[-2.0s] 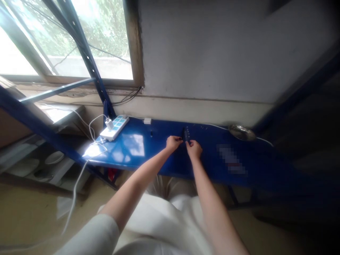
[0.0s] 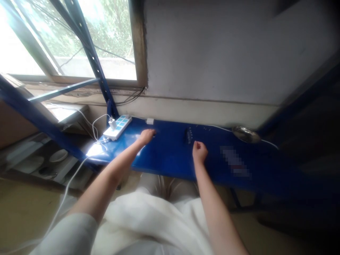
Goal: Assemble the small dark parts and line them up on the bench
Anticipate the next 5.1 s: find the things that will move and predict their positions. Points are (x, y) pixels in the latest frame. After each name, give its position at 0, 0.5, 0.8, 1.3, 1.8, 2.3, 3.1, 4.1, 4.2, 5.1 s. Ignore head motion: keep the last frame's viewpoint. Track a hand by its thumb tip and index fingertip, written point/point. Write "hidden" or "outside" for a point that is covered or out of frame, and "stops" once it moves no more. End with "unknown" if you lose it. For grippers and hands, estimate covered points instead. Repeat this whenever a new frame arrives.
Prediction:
small dark sleeve: (154, 133) (155, 127) (162, 128) (159, 129) (160, 129) (161, 130) (182, 136) (182, 145) (182, 144) (175, 137)
small silver pin: hidden (160, 128) (167, 128) (165, 130) (167, 129) (168, 129) (190, 137) (188, 146) stops
left hand: (153, 134)/(156, 134) (152, 124)/(155, 126) (159, 123)/(162, 125) (156, 126)/(160, 132) (159, 122)/(159, 132) (162, 126)/(163, 126) (185, 137)/(182, 136) (184, 145)/(181, 142) (183, 145)/(183, 140) (176, 137)/(175, 136)
right hand: (196, 142)/(195, 143) (191, 136)/(187, 136) (171, 124)/(169, 133) (166, 127)/(167, 137) (169, 127)/(169, 136) (170, 128)/(170, 132) (191, 138)/(193, 139) (189, 147)/(190, 146) stops

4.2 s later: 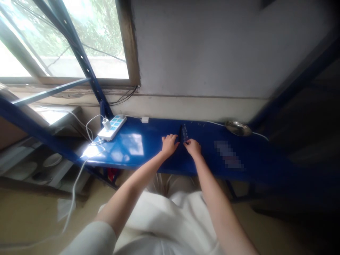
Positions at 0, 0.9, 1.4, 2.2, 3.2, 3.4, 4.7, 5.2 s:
small dark sleeve: (177, 141) (170, 134) (163, 126) (162, 127) (165, 130) (165, 130) (151, 132) (150, 132)
small silver pin: (184, 143) (184, 142) (171, 127) (170, 129) (168, 131) (167, 131) hidden hidden
left hand: (178, 142)/(178, 137) (171, 134)/(170, 134) (163, 125)/(161, 124) (162, 125)/(160, 126) (165, 128)/(165, 127) (165, 127)/(165, 127) (151, 135)/(151, 135) (159, 135)/(156, 129)
right hand: (185, 143)/(186, 143) (184, 142)/(185, 143) (173, 131)/(173, 131) (171, 133)/(171, 134) (168, 133)/(169, 134) (167, 133)/(168, 135) (193, 139)/(193, 135) (184, 140)/(187, 140)

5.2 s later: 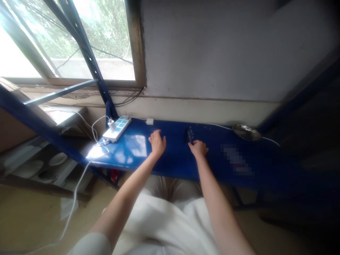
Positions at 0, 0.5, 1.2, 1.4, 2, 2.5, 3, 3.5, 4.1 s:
small dark sleeve: (186, 141) (186, 140) (180, 138) (177, 134) (172, 131) (172, 131) (173, 133) (174, 133) (158, 133)
small silver pin: (190, 143) (189, 143) (189, 142) (187, 142) (177, 133) (175, 134) (175, 135) (175, 134) (160, 136)
left hand: (164, 137)/(161, 132) (180, 148)/(187, 137) (180, 139)/(180, 138) (178, 135)/(178, 133) (170, 131)/(169, 129) (170, 130)/(170, 129) (173, 133)/(173, 132) (175, 135)/(174, 133) (159, 130)/(159, 130)
right hand: (190, 143)/(192, 143) (189, 143)/(191, 143) (190, 143)/(191, 143) (187, 141)/(187, 142) (178, 137)/(177, 138) (177, 137)/(176, 138) (178, 136)/(177, 137) (177, 135)/(177, 136) (186, 140)/(185, 137)

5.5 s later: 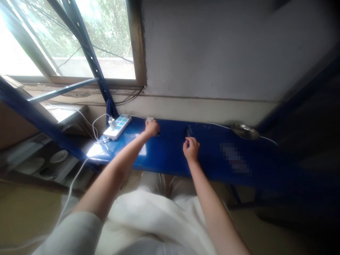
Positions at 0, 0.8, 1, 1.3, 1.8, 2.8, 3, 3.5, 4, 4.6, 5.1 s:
small dark sleeve: hidden hidden (186, 135) (186, 135) (181, 135) (171, 134) (172, 134) (172, 134) (173, 137) (169, 128) (162, 133)
small silver pin: hidden hidden hidden hidden (189, 138) (188, 138) (185, 139) (177, 136) (175, 138) (170, 131) (162, 136)
left hand: (158, 131)/(159, 131) (171, 131)/(173, 127) (180, 139)/(185, 132) (184, 140)/(187, 132) (180, 137)/(181, 136) (171, 135)/(169, 134) (171, 135)/(170, 134) (170, 135)/(170, 134) (173, 138)/(174, 136) (169, 127)/(170, 129) (163, 131)/(163, 133)
right hand: (187, 142)/(185, 139) (191, 142)/(189, 139) (192, 142)/(190, 139) (192, 142)/(191, 139) (191, 142)/(190, 140) (189, 139)/(189, 138) (185, 139)/(185, 140) (177, 138)/(178, 140) (176, 139)/(176, 140) (178, 140)/(179, 137) (180, 141)/(179, 139)

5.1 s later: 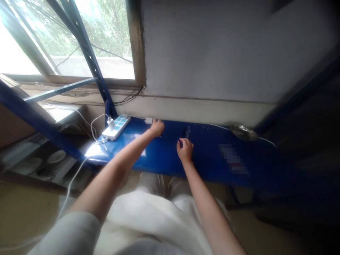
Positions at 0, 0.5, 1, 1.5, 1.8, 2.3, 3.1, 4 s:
small dark sleeve: (185, 134) (185, 134) (185, 134) (185, 134) (185, 133) (182, 134) (170, 143) (170, 141)
left hand: (162, 132)/(162, 133) (161, 132)/(162, 133) (162, 132)/(164, 131) (177, 139)/(184, 130) (182, 140)/(185, 130) (180, 138)/(181, 139) (171, 143)/(169, 143) (170, 143)/(169, 142)
right hand: (179, 142)/(178, 140) (180, 142)/(179, 140) (180, 142)/(179, 141) (186, 142)/(185, 139) (189, 142)/(187, 139) (189, 142)/(187, 139) (189, 142)/(189, 139) (184, 139)/(184, 139)

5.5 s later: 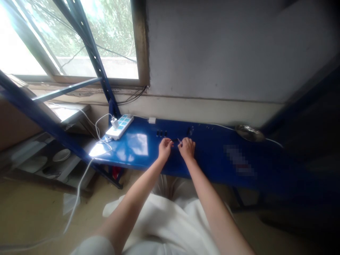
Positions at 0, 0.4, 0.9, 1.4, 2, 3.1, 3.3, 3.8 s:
small dark sleeve: (173, 142) (172, 140) (177, 142) (176, 135) (170, 133) stops
small silver pin: (180, 141) (179, 142) (179, 142) (175, 137) (170, 137) stops
left hand: (172, 141)/(171, 141) (173, 142)/(173, 138) (177, 145)/(180, 138) (167, 140)/(167, 138) (167, 140)/(168, 140) stops
right hand: (182, 144)/(181, 143) (182, 144)/(181, 143) (180, 143)/(181, 143) (175, 138)/(176, 139) (170, 138)/(170, 137) (191, 136)/(192, 135) stops

